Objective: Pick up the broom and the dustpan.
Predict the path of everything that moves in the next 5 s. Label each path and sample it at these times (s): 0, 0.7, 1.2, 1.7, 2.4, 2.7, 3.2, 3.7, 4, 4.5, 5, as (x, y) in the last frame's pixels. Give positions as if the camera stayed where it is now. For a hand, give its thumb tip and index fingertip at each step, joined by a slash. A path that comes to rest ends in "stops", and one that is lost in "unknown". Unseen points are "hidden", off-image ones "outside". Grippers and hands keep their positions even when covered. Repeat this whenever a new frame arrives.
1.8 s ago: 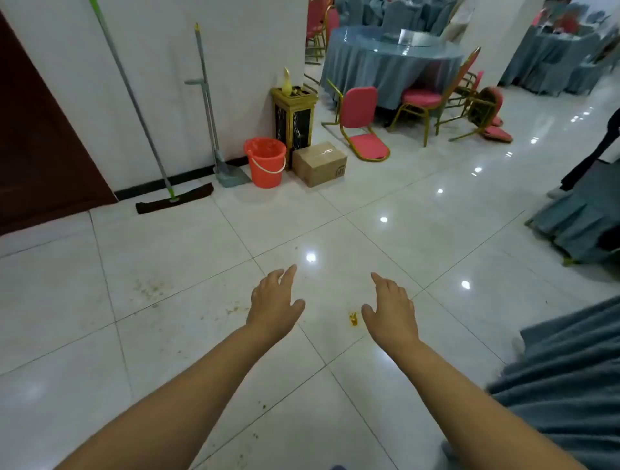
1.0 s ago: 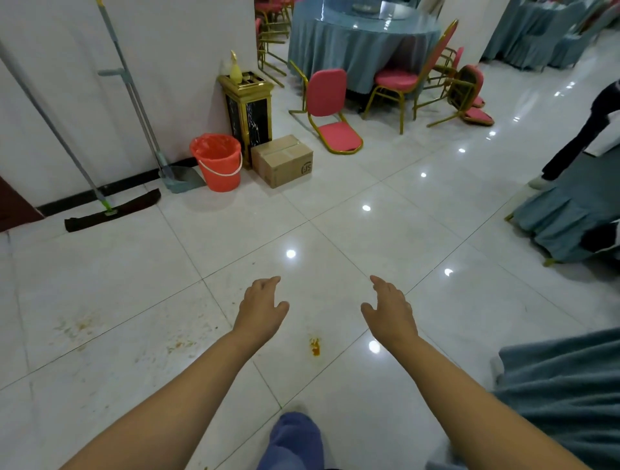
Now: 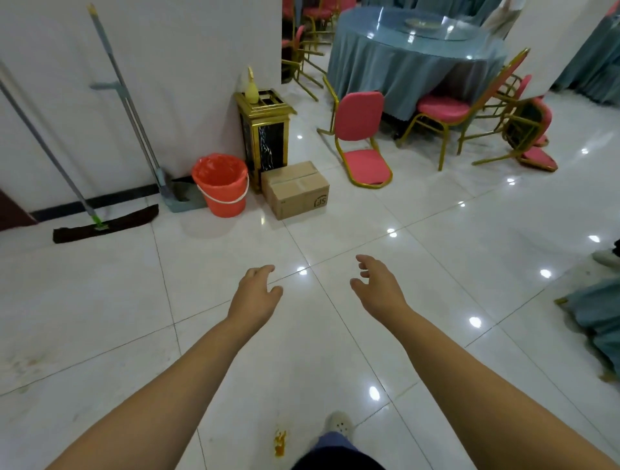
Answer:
teal broom with yellow-tipped handle: (137, 118) (137, 118) (137, 118) (137, 118) (137, 118) (137, 118) (137, 118) (137, 118) (133, 118) (129, 119) (117, 128)
teal long-handled dustpan: (185, 194) (185, 194) (185, 194) (185, 194) (185, 194) (185, 194) (185, 194) (132, 81) (133, 85) (131, 88) (128, 95)
left hand: (278, 283)/(272, 262) (301, 203)/(292, 195) (271, 142)/(265, 139) (236, 119)/(231, 119) (186, 93)/(182, 96) (140, 76)/(138, 79) (106, 64)/(102, 65) (104, 67)/(96, 63) (106, 75)/(101, 71) (102, 79)/(100, 78) (106, 90)/(102, 95)
right hand: (354, 276)/(358, 252) (358, 193)/(354, 182) (312, 134)/(309, 130) (272, 107)/(266, 106) (218, 82)/(212, 82) (175, 70)/(172, 73) (133, 61)/(130, 62) (110, 59)/(108, 57) (104, 59)/(105, 63) (100, 60)/(102, 64) (89, 65)/(90, 70)

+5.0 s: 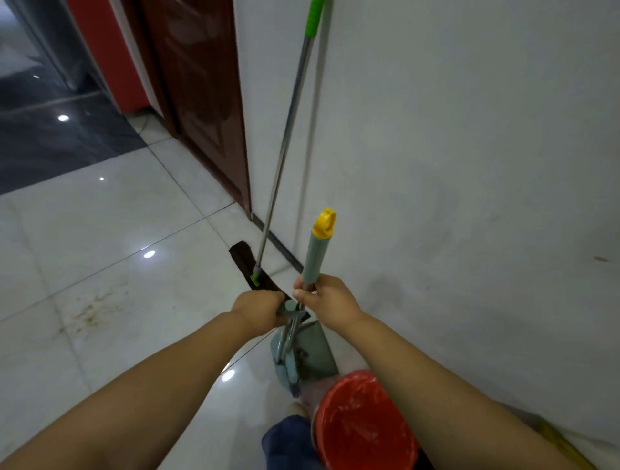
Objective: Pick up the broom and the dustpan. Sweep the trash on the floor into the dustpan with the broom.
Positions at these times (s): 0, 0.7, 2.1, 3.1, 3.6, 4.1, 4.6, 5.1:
teal broom with yellow-tipped handle: (303, 302) (173, 335) (18, 364) outside outside outside outside outside
teal long-handled dustpan: (306, 354) outside outside outside outside hidden hidden outside
left hand: (292, 315)/(281, 311) (115, 421)/(108, 410) outside outside unknown
right hand: (294, 291)/(294, 290) (65, 366)/(79, 403) outside outside outside outside outside outside

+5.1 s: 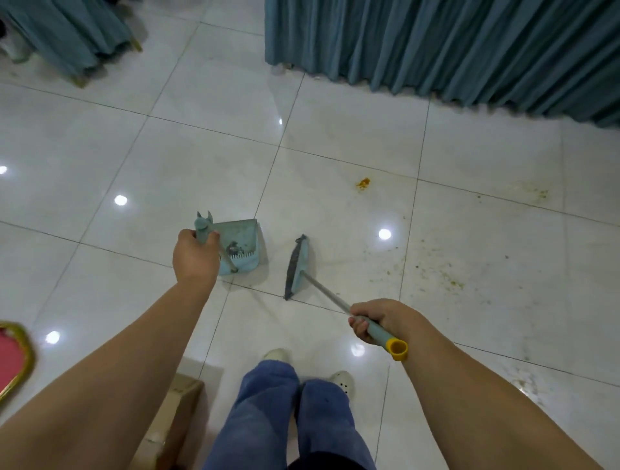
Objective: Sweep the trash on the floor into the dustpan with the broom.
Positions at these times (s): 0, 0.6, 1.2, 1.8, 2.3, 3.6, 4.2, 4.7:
teal broom with yellow-tipped handle: (336, 298) (463, 344) (443, 305) (328, 210) (339, 198) (445, 206) (484, 182) (561, 243)
teal long-handled dustpan: (235, 246) (364, 251) (365, 231) (273, 155) (265, 140) (407, 119) (451, 89) (523, 112)
left hand: (213, 229)/(205, 241) (333, 236)/(320, 248) (338, 213)/(326, 224) (252, 145)/(243, 158) (258, 132)/(249, 141) (388, 107)/(378, 114) (442, 80)/(428, 85) (509, 99)/(490, 104)
right hand: (351, 316)/(353, 322) (475, 364)/(478, 373) (449, 327)/(455, 330) (332, 226)/(336, 227) (347, 212)/(348, 213) (447, 224)/(449, 224) (487, 195)/(489, 197) (563, 260)/(568, 261)

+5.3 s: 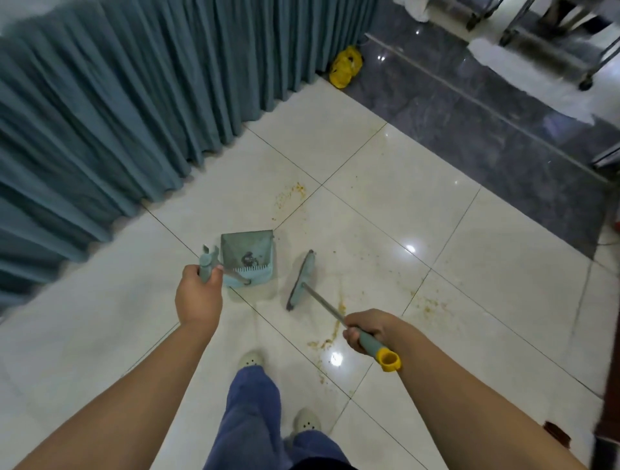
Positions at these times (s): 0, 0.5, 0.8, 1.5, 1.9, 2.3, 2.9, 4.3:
teal broom with yellow-tipped handle: (333, 311) (238, 261) (266, 256) (351, 268) (343, 239) (364, 213) (432, 231) (333, 328)
teal long-handled dustpan: (247, 258) (176, 205) (174, 199) (266, 196) (287, 178) (307, 149) (377, 140) (422, 203)
left hand: (214, 264)/(207, 275) (161, 209)/(155, 216) (172, 198)/(164, 204) (245, 186)/(238, 195) (270, 166)/(261, 171) (303, 140)/(295, 144) (369, 131)/(361, 134) (421, 198)/(415, 196)
right hand: (345, 326)/(346, 331) (247, 269)/(246, 273) (279, 266)/(278, 270) (361, 280)/(361, 284) (353, 250)/(353, 253) (371, 223)/(371, 225) (439, 241)/(439, 243) (324, 324)/(317, 321)

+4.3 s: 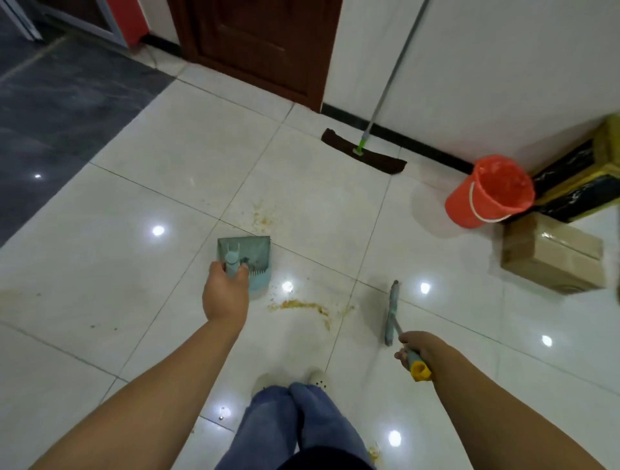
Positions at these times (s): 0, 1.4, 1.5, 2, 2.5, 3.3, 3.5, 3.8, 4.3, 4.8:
teal broom with yellow-tipped handle: (400, 332) (257, 260) (260, 260) (354, 280) (375, 267) (309, 220) (323, 218) (375, 206) (425, 207) (367, 201)
teal long-handled dustpan: (245, 262) (177, 253) (177, 253) (230, 231) (283, 217) (268, 199) (273, 193) (301, 182) (344, 172) (324, 166)
yellow food crumbs: (302, 307) (251, 274) (246, 267) (264, 257) stops
left hand: (241, 265)/(231, 269) (175, 266)/(166, 270) (177, 264)/(167, 269) (223, 241)/(215, 247) (261, 225)/(255, 233) (259, 209)/(252, 218) (266, 202)/(258, 209) (293, 188)/(285, 195) (322, 182)/(317, 189) (307, 178)/(300, 185)
right hand: (402, 343)/(400, 351) (263, 264)/(263, 261) (267, 263)/(264, 261) (359, 286)/(358, 291) (370, 271)/(369, 273) (305, 230)/(308, 227) (318, 225)/(319, 224) (369, 213)/(373, 211) (421, 217)/(422, 218) (360, 208)/(354, 212)

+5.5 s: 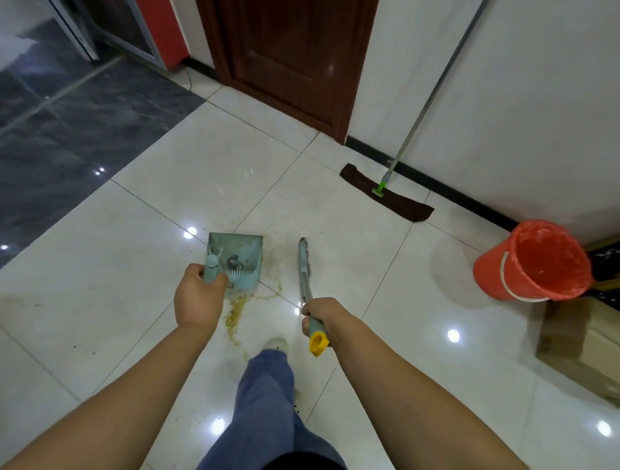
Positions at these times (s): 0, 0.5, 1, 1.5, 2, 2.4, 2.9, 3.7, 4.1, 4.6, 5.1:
teal broom with yellow-tipped handle: (309, 298) (409, 289) (408, 241) (320, 216) (283, 220) (320, 170) (326, 138) (282, 172) (295, 143) (298, 134) (248, 159)
teal long-handled dustpan: (234, 262) (301, 224) (316, 184) (260, 162) (214, 170) (226, 161) (236, 150) (208, 152) (214, 147) (197, 144) (158, 157)
yellow food crumbs: (270, 262) (270, 262) (270, 262) (270, 262) (256, 241) (264, 215) (264, 215) (261, 235) (255, 241) stops
left hand: (222, 273)/(212, 273) (275, 234)/(269, 237) (290, 194)/(284, 198) (243, 176)/(236, 180) (210, 182)/(201, 188) (218, 173)/(212, 180) (226, 170)/(223, 176) (207, 164)/(205, 174) (208, 163)/(206, 171) (190, 166)/(189, 166) (157, 175)/(155, 180)
right hand: (307, 310)/(307, 310) (405, 304)/(406, 305) (404, 254)/(404, 254) (312, 227)/(312, 230) (284, 234)/(284, 236) (327, 180)/(328, 181) (332, 150)/(332, 146) (292, 179)/(291, 182) (306, 154)/(306, 152) (303, 142)/(305, 146) (255, 170)/(255, 173)

